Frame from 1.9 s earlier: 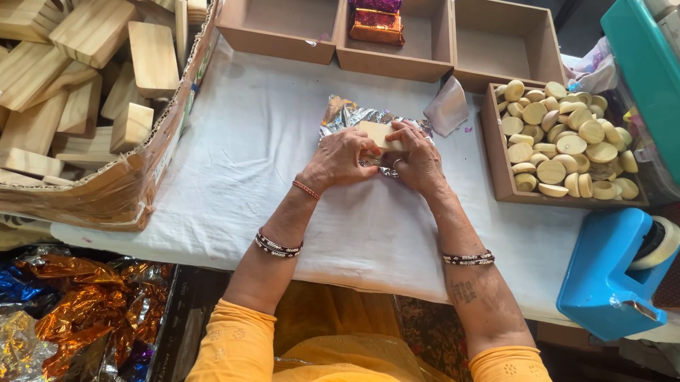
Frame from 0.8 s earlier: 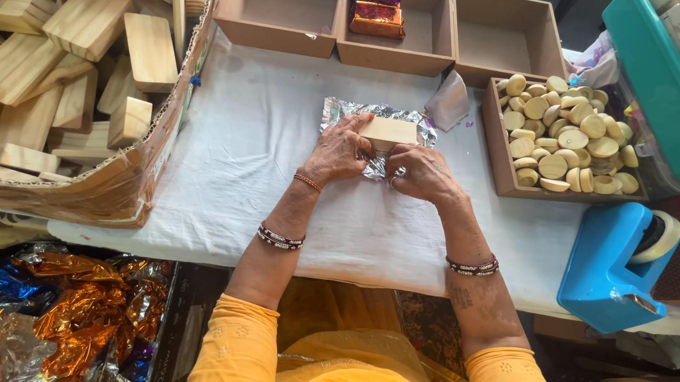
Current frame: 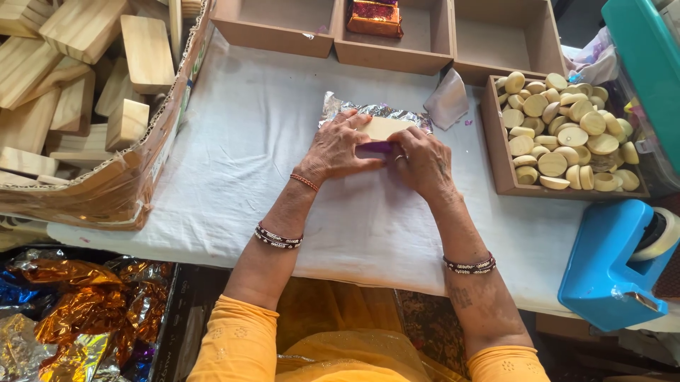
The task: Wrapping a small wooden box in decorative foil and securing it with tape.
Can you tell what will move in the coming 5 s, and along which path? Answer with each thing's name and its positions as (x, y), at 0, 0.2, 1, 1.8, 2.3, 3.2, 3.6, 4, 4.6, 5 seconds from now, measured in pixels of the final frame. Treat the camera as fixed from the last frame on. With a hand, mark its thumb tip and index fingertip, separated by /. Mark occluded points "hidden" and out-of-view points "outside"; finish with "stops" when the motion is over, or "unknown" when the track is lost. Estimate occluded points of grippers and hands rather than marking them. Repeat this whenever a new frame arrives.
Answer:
left hand: (380, 162)/(368, 147) (373, 150)/(368, 141) (370, 118)/(372, 111) (382, 134)/(380, 130) (381, 133)/(377, 129) (386, 149)/(377, 114) (366, 108)/(363, 90) (374, 116)/(373, 111) (379, 118)/(378, 124) (386, 131)/(380, 127)
right hand: (397, 152)/(392, 144) (402, 141)/(397, 134) (398, 132)/(402, 132) (408, 152)/(420, 131) (443, 134)/(444, 129) (394, 139)/(398, 134) (391, 141)/(406, 110) (392, 149)/(381, 137) (387, 146)/(390, 106) (388, 143)/(390, 112)

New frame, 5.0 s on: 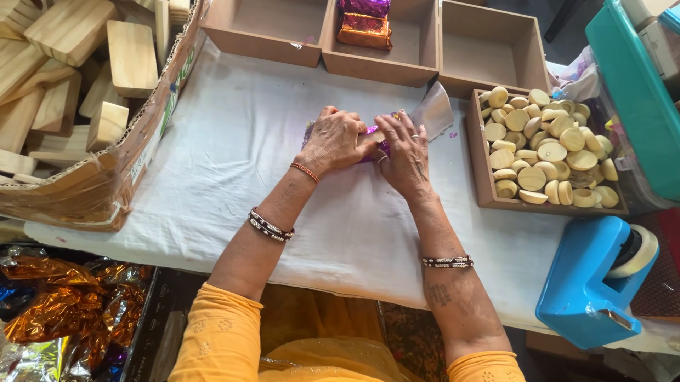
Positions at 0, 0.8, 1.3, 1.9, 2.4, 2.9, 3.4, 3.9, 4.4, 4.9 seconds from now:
rectangular wooden block: (372, 137) (378, 136) (357, 140) (357, 140) (369, 138) (381, 136) (371, 140) (377, 139) (372, 142) (372, 145)
purple and silver foil sheet: (371, 142) (368, 144) (354, 148) (353, 149) (363, 143) (371, 147) (369, 150) (369, 150) (370, 152) (373, 156)
left hand: (370, 140)/(364, 135) (372, 144)/(368, 141) (336, 129)/(332, 121) (337, 134)/(340, 129) (368, 138)/(365, 117) (366, 146)/(365, 136) (364, 149)/(366, 132) (364, 148)/(362, 142) (365, 155)/(365, 131) (365, 163)/(361, 125)
right hand: (373, 151)/(374, 121) (384, 143)/(385, 115) (377, 154)/(370, 133) (378, 154)/(371, 132) (378, 153)/(371, 133) (401, 136)/(400, 131) (386, 160)/(384, 126) (397, 135)/(398, 133) (382, 163)/(383, 127) (391, 165)/(384, 136)

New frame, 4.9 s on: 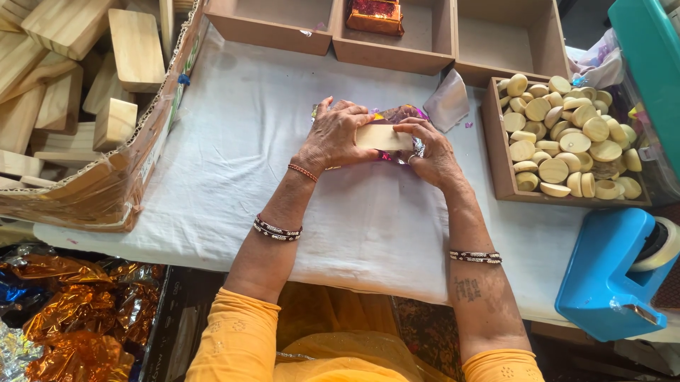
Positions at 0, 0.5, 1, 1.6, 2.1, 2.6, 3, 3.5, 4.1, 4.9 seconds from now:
rectangular wooden block: (382, 137) (382, 136) (381, 131) (385, 129) (392, 129) (366, 135) (362, 135) (376, 133) (392, 132) hidden
purple and silver foil sheet: (384, 149) (382, 147) (380, 143) (377, 141) (381, 140) (368, 140) (361, 140) (380, 140) stops
left hand: (376, 156)/(371, 116) (376, 154)/(374, 120) (374, 146)/(373, 128) (375, 139)/(375, 136) (376, 136)/(385, 124) (367, 143)/(359, 125) (335, 136)/(335, 132) (385, 144)/(383, 131) (377, 138)/(377, 138) (377, 140)/(378, 137)
right hand: (403, 158)/(395, 128) (392, 156)/(392, 128) (389, 148)/(393, 138) (390, 140)/(395, 134) (421, 119)/(427, 100) (389, 143)/(382, 126) (389, 142)/(381, 125) (393, 143)/(388, 125) (427, 134)/(415, 113) (432, 135)/(429, 131)

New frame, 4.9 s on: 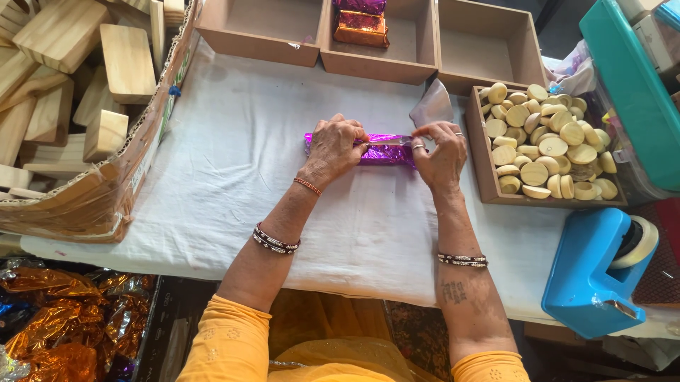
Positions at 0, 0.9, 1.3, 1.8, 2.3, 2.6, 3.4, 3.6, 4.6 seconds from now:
strip of clear tape: hidden hidden hidden hidden (639, 286) (617, 313) hidden hidden hidden
left hand: (367, 147)/(368, 144) (369, 147)/(368, 146) (371, 144)/(369, 141) (369, 144)/(368, 140) (368, 144)/(367, 140) (367, 144)/(368, 140) (376, 145)/(375, 140) (379, 144)/(378, 142) (380, 143)/(385, 141)
right hand: (419, 142)/(417, 138) (423, 133)/(422, 126) (565, 248)/(569, 243) (627, 287)/(622, 289) (647, 308)/(634, 314) (617, 318)/(604, 324) (528, 275)/(526, 272) (437, 187)/(433, 189) (388, 141)/(398, 145)

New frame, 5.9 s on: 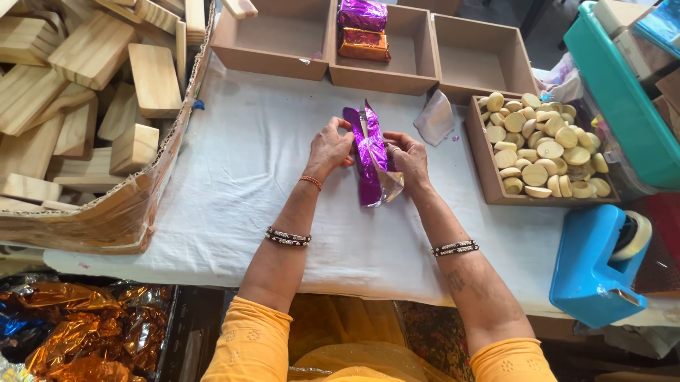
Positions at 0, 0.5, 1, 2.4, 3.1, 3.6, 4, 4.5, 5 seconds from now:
left hand: (351, 134)/(350, 126) (365, 150)/(371, 145) (373, 154)/(372, 145) (365, 181)/(370, 182) (371, 186)/(390, 161) (370, 184)/(385, 165) (368, 184)/(377, 174) (362, 177)/(378, 174) (376, 181)/(380, 175)
right hand: (388, 145)/(382, 135) (402, 156)/(395, 147) (378, 177)/(386, 160) (407, 180)/(393, 179) (383, 190)/(400, 180) (400, 194)/(405, 195) (402, 190)/(393, 183) (418, 192)/(392, 178) (404, 189)/(390, 181)

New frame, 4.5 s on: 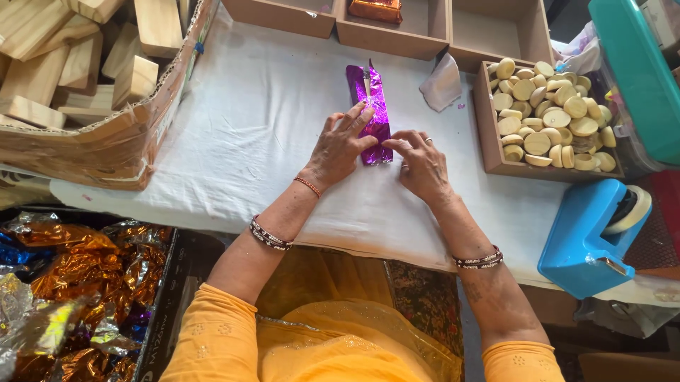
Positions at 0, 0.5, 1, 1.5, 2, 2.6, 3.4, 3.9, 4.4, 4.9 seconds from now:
purple and silver foil sheet: (371, 115) (369, 112) (369, 109) (369, 108) (369, 114) (368, 113) (369, 108) (368, 105) (366, 105) (362, 101)
left hand: (356, 143)/(373, 141) (369, 147)/(374, 142) (369, 142)/(372, 136) (372, 140)/(373, 133) (357, 152)/(369, 148) (367, 150)/(368, 148) (370, 139)/(370, 133) (370, 143)/(369, 137) (371, 143)/(370, 136) (364, 127)/(363, 115)
right hand: (411, 161)/(386, 145) (397, 157)/(383, 147) (392, 155)/(383, 139) (388, 149)/(383, 143) (408, 153)/(391, 146) (406, 158)/(385, 138) (397, 141)/(387, 133) (384, 149)/(382, 141) (383, 142)/(379, 137) (380, 122)/(375, 115)

